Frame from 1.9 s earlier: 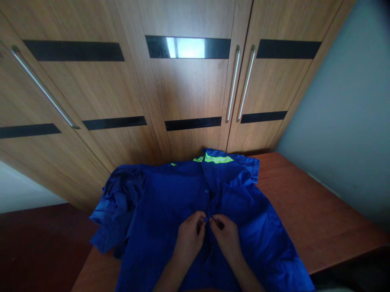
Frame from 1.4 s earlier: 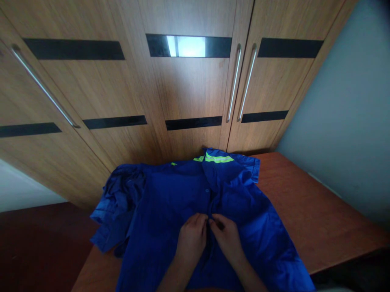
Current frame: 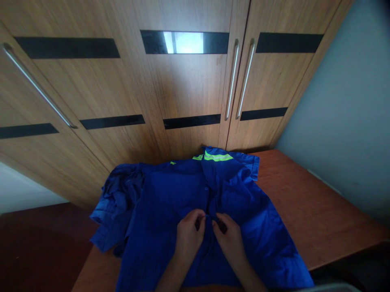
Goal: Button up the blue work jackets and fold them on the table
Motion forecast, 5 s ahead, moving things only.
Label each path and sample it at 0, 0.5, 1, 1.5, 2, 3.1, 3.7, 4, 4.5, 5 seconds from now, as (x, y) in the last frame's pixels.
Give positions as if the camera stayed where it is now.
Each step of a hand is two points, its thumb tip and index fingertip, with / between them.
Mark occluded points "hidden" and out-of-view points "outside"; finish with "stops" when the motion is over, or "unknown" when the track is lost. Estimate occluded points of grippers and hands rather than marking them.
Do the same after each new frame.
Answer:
left hand: (202, 218)/(206, 218) (204, 221)/(209, 221) (204, 222)/(210, 221) (205, 221)/(210, 221) (206, 221)/(211, 221) (206, 216)/(207, 220) (208, 222)/(209, 226) (201, 224)/(203, 227) (203, 196)/(204, 193) (204, 191)/(206, 191)
right hand: (214, 221)/(211, 216) (216, 220)/(215, 220) (217, 214)/(217, 220) (214, 216)/(211, 217) (214, 218)/(209, 217) (213, 216)/(211, 219) (218, 194)/(217, 185) (222, 188)/(221, 187) (218, 191)/(214, 189) (216, 188)/(214, 190)

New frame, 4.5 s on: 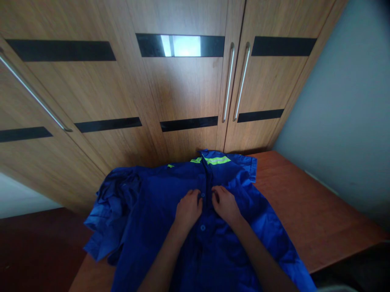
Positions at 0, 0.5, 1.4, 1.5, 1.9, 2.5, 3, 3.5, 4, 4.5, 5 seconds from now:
blue work jacket with reflective stripe: (204, 226) (205, 221) (203, 221) (202, 222) (203, 222) (202, 222) (202, 222) (202, 224) (203, 222) (205, 219) (205, 218)
left hand: (200, 200)/(202, 197) (201, 194)/(204, 195) (199, 196)/(204, 197) (199, 196)/(203, 197) (199, 197)/(204, 196) (202, 194)/(202, 196) (203, 196)/(204, 197) (201, 195)/(203, 194) (204, 198)/(210, 197) (206, 181)/(206, 180) (201, 181)/(205, 181)
right hand: (216, 195)/(211, 193) (214, 191)/(212, 194) (208, 193)/(206, 190) (209, 194)/(205, 191) (208, 197)/(204, 194) (205, 196)/(202, 194) (205, 192)/(207, 191) (208, 199)/(204, 196) (206, 178)/(207, 177) (208, 179)/(209, 182) (209, 182)/(207, 182)

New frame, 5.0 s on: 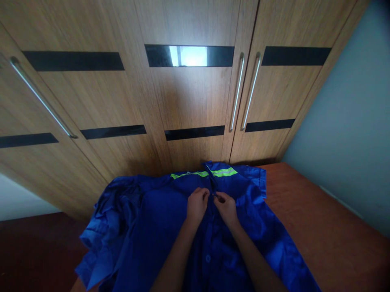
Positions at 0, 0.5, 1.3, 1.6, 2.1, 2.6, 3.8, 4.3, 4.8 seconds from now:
blue work jacket with reflective stripe: (210, 240) (210, 239) (209, 240) (209, 240) (209, 240) (207, 248) (212, 253) (211, 246) (211, 244)
left hand: (207, 195)/(211, 195) (206, 197)/(210, 197) (207, 195)/(209, 197) (206, 196)/(207, 197) (207, 201)/(211, 198) (209, 207)/(216, 202) (219, 226)/(220, 228) (215, 200)/(216, 197) (216, 198)/(218, 198)
right hand: (215, 197)/(212, 196) (211, 203)/(209, 198) (212, 201)/(210, 200) (211, 197)/(210, 200) (214, 196)/(214, 202) (215, 185)/(214, 189) (228, 212)/(223, 210) (224, 195)/(222, 192) (228, 194)/(225, 191)

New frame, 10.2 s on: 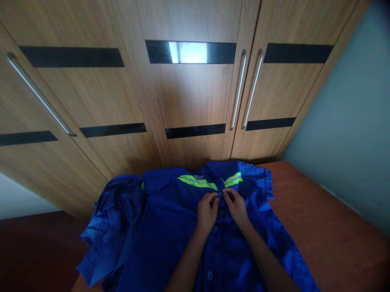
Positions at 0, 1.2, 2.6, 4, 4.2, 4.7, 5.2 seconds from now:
left hand: (218, 199)/(221, 196) (215, 188)/(213, 185) (215, 185)/(218, 183) (214, 190)/(218, 188) (217, 189)/(218, 186) (214, 188)/(215, 187) (215, 188)/(214, 187)
right hand: (224, 192)/(222, 192) (233, 183)/(231, 182) (224, 187)/(222, 183) (218, 196)/(217, 188) (218, 198)/(217, 186) (218, 192)/(216, 188) (220, 189)/(218, 189)

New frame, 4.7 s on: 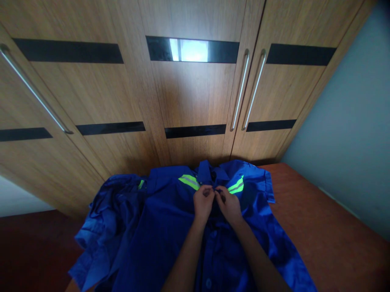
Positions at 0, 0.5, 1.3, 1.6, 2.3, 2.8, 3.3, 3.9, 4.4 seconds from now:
blue work jacket with reflective stripe: (211, 244) (211, 245) (210, 244) (211, 244) (212, 242) (216, 243) (217, 214) (211, 229) (209, 234)
left hand: (213, 190)/(214, 188) (214, 190)/(213, 189) (215, 193)/(220, 190) (216, 187)/(216, 188) (202, 173)/(201, 166) (189, 152)/(193, 153) (191, 116)/(190, 105) (217, 212)/(213, 201) (212, 224)/(211, 210)
right hand: (217, 193)/(215, 190) (219, 191)/(217, 191) (222, 176)/(224, 178) (221, 174)/(220, 172) (254, 176)/(251, 169) (257, 167)/(250, 163) (231, 125)/(231, 112) (218, 179)/(212, 170) (214, 203)/(211, 192)

